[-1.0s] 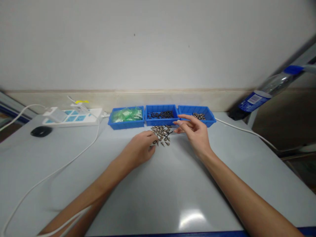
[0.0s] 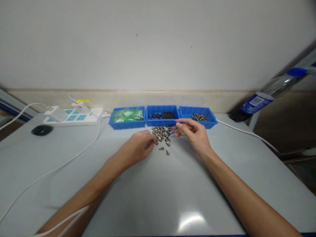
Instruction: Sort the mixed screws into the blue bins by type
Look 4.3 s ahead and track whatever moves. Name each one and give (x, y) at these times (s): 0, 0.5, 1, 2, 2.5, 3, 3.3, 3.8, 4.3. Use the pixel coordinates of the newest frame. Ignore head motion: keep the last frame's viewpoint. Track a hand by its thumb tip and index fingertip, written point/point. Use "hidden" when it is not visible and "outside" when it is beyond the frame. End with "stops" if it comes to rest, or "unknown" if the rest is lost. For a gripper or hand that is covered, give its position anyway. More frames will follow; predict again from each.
short silver screw: (157, 142) (163, 137) (164, 141) hidden hidden hidden hidden hidden hidden
short silver screw: (168, 153) (168, 153) (167, 149) (165, 141) (166, 138) (189, 120) hidden hidden hidden
short silver screw: hidden hidden hidden hidden (161, 149) (162, 147) (163, 146) (165, 144) (164, 140)
left hand: (151, 144)/(156, 147) (163, 140)/(155, 132) (165, 142)/(152, 133) (165, 143)/(165, 138) (165, 139)/(161, 138) (164, 151)/(164, 150) (160, 149)/(162, 154) (163, 146)/(170, 146) (166, 142)/(155, 131)
right hand: (177, 124)/(175, 122) (167, 144)/(163, 138) (166, 147)/(164, 143) (174, 128)/(174, 126) (170, 137)/(168, 134) (190, 117)/(191, 113) (188, 118)/(187, 115) (185, 120)/(183, 118) (167, 145)/(164, 141)

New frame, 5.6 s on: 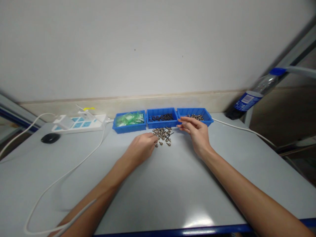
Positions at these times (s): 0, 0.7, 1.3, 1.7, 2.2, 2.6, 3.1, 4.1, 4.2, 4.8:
short silver screw: (157, 145) (164, 137) (182, 118) hidden hidden hidden hidden hidden hidden hidden
short silver screw: (161, 144) (161, 144) (161, 144) (161, 144) (161, 144) (161, 144) (161, 145) (164, 135) (165, 136) hidden
left hand: (153, 142)/(157, 145) (164, 137)/(156, 133) (160, 145)/(163, 144) (157, 145)/(162, 143) (163, 138)/(161, 133) (165, 138)/(158, 133) (162, 146)/(164, 146) (166, 138)/(158, 133) (166, 138)/(158, 133) (166, 149)/(170, 148)
right hand: (182, 122)/(181, 119) (166, 139)/(164, 135) (183, 120)/(184, 116) (182, 120)/(183, 115) (172, 128)/(171, 127) (166, 139)/(165, 136) (188, 118)/(189, 113) (166, 139)/(165, 136) (167, 138)/(165, 135) (190, 118)/(189, 113)

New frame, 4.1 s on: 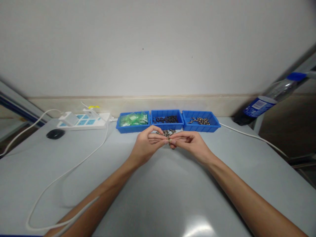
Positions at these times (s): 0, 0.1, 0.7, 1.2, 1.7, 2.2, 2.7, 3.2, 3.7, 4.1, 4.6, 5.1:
short silver screw: hidden hidden hidden (170, 143) (169, 140) (191, 121) hidden hidden hidden hidden hidden hidden
short silver screw: hidden hidden hidden hidden hidden hidden hidden (164, 140) (170, 141) (191, 121) hidden hidden
short silver screw: hidden hidden hidden hidden hidden hidden (166, 154) (166, 154) (166, 154) (166, 154) (165, 151) (167, 142)
left hand: (170, 142)/(162, 135) (171, 141)/(162, 135) (170, 152)/(173, 152) (166, 146)/(172, 146) (172, 140)/(165, 131) (164, 146)/(167, 147) (160, 145)/(167, 144) (164, 141)/(166, 136) (170, 141)/(161, 135) (165, 155)/(167, 150) (163, 151)/(163, 152) (167, 142)/(162, 137)
right hand: (171, 142)/(169, 139) (171, 142)/(170, 138) (196, 121)/(195, 116) (190, 122)/(187, 121) (172, 143)/(169, 139) (192, 123)/(194, 116) (189, 124)/(189, 120) (185, 126)/(183, 125) (172, 144)/(169, 140) (191, 123)/(192, 118) (189, 124)/(189, 118) (172, 140)/(170, 136)

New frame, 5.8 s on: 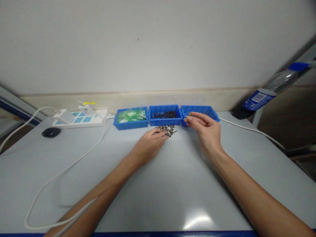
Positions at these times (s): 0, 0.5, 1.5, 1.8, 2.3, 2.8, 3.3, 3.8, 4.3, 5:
short silver screw: hidden hidden hidden (163, 140) (163, 140) (164, 139) (165, 138) (166, 137) (167, 134) hidden
left hand: (163, 141)/(170, 140) (160, 139)/(164, 138) (163, 140)/(164, 134) (156, 143)/(160, 146) (165, 137)/(160, 130) (168, 139)/(160, 131) (163, 142)/(164, 146) (165, 138)/(167, 140) (168, 136)/(164, 128) (162, 143)/(172, 138)
right hand: (188, 117)/(190, 113) (186, 118)/(188, 112) (175, 127)/(175, 125) (191, 117)/(193, 111) (172, 133)/(170, 130) (169, 139)/(167, 136) (191, 117)/(194, 111) (180, 124)/(177, 122) (169, 138)/(167, 134) (195, 116)/(193, 111)

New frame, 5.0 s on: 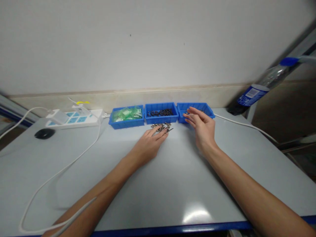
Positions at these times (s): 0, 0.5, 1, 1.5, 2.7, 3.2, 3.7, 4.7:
long black screw: hidden (161, 137) (161, 137) (161, 137) (165, 129) hidden hidden hidden
left hand: (158, 141)/(168, 136) (155, 137)/(162, 137) (157, 132)/(160, 130) (161, 135)/(159, 129) (161, 136)/(161, 136) (164, 144)/(166, 147) (161, 135)/(162, 131) (164, 137)/(169, 136)
right hand: (190, 113)/(188, 108) (184, 113)/(183, 110) (182, 116)/(179, 114) (165, 135)/(164, 132) (168, 129)/(167, 126) (176, 120)/(175, 110) (172, 131)/(169, 129) (171, 119)/(168, 112)

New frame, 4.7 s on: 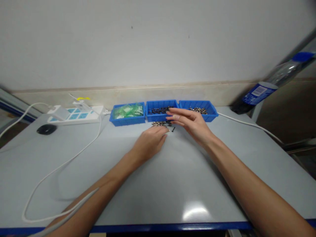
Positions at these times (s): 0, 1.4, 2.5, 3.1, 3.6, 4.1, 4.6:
long black screw: (173, 129) (162, 133) hidden hidden hidden hidden hidden
short silver screw: hidden hidden hidden hidden (155, 129) (163, 133) hidden
left hand: (165, 135)/(170, 134) (161, 136)/(159, 121) (154, 134)/(159, 134) (152, 136)/(154, 135) (155, 133)/(157, 129) (164, 135)/(156, 126) (156, 132)/(164, 127)
right hand: (173, 117)/(169, 109) (166, 138)/(163, 133) (179, 124)/(177, 122) (173, 128)/(169, 124) (170, 128)/(168, 124) (166, 137)/(163, 133) (194, 108)/(192, 104)

